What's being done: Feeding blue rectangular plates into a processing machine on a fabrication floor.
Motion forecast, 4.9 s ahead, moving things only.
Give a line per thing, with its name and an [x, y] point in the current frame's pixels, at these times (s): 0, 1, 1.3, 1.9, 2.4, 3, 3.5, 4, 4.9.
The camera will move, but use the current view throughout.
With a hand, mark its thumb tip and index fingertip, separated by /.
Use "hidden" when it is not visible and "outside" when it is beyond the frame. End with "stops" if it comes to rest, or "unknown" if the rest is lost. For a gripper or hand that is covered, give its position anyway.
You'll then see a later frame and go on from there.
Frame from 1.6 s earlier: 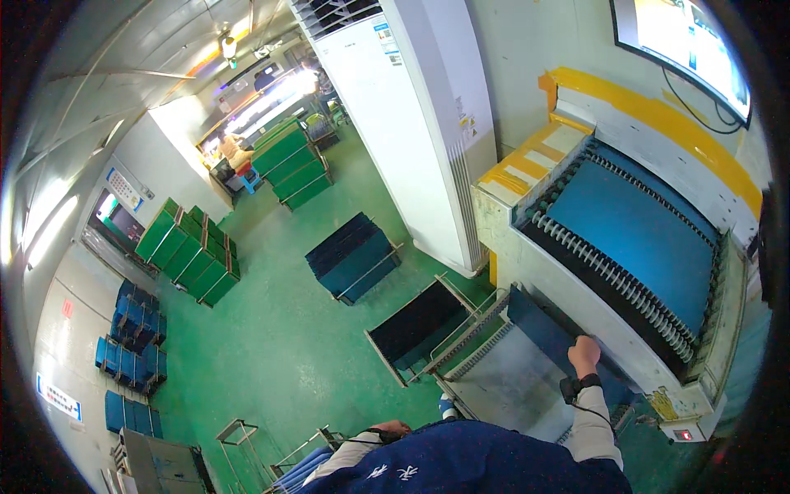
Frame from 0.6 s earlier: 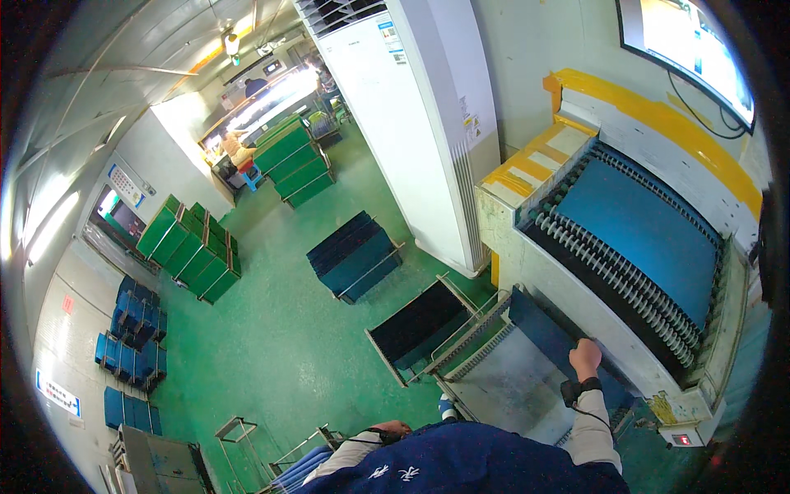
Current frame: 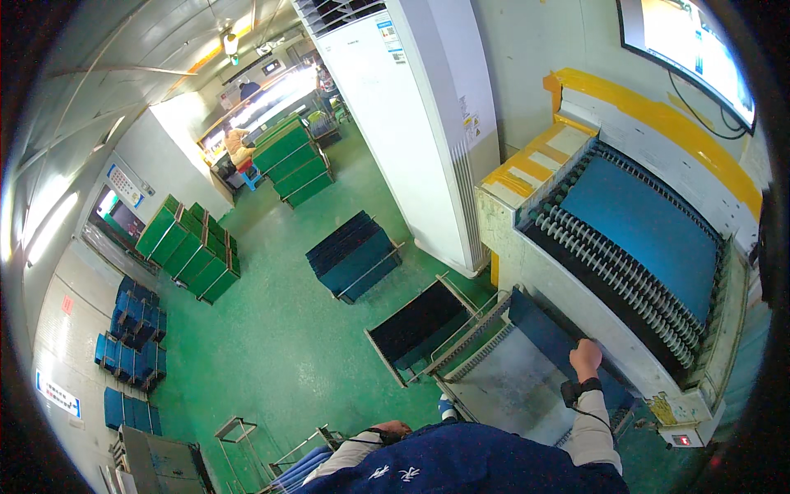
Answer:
right hand: [577, 350]/[581, 349] [578, 349]/[582, 348] [578, 350]/[581, 349] [579, 350]/[582, 349] [578, 351]/[581, 348] [580, 348]/[584, 345] [580, 349]/[581, 346] [590, 347]/[593, 338] [592, 346]/[596, 335]

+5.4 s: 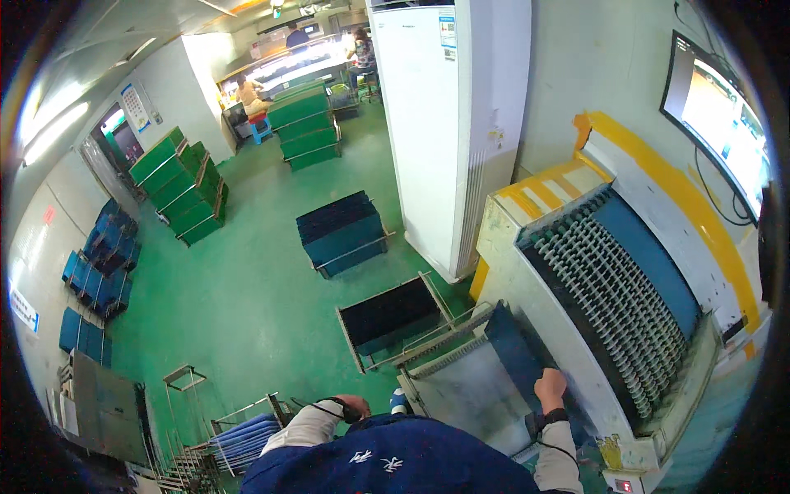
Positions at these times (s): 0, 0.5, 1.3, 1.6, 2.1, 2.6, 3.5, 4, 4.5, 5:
blue rectangular plate: [530, 368] [532, 359] [616, 337] [616, 317] [636, 311] [648, 291] stops
left hand: [368, 418]/[370, 415] [398, 379]/[395, 359] [414, 377]/[412, 352] [408, 379]/[408, 354] [407, 379]/[407, 352] [404, 379]/[405, 353] [406, 380]/[407, 352] [406, 379]/[407, 352] [397, 371]/[390, 363] [413, 400]/[400, 399]
right hand: [546, 380]/[547, 377] [557, 373]/[561, 366] [634, 383]/[639, 374] [617, 374]/[622, 370] [620, 344]/[619, 343] [619, 331]/[610, 327] [612, 336]/[623, 326] [615, 335]/[625, 326] [616, 333]/[628, 325] [603, 355]/[610, 347]

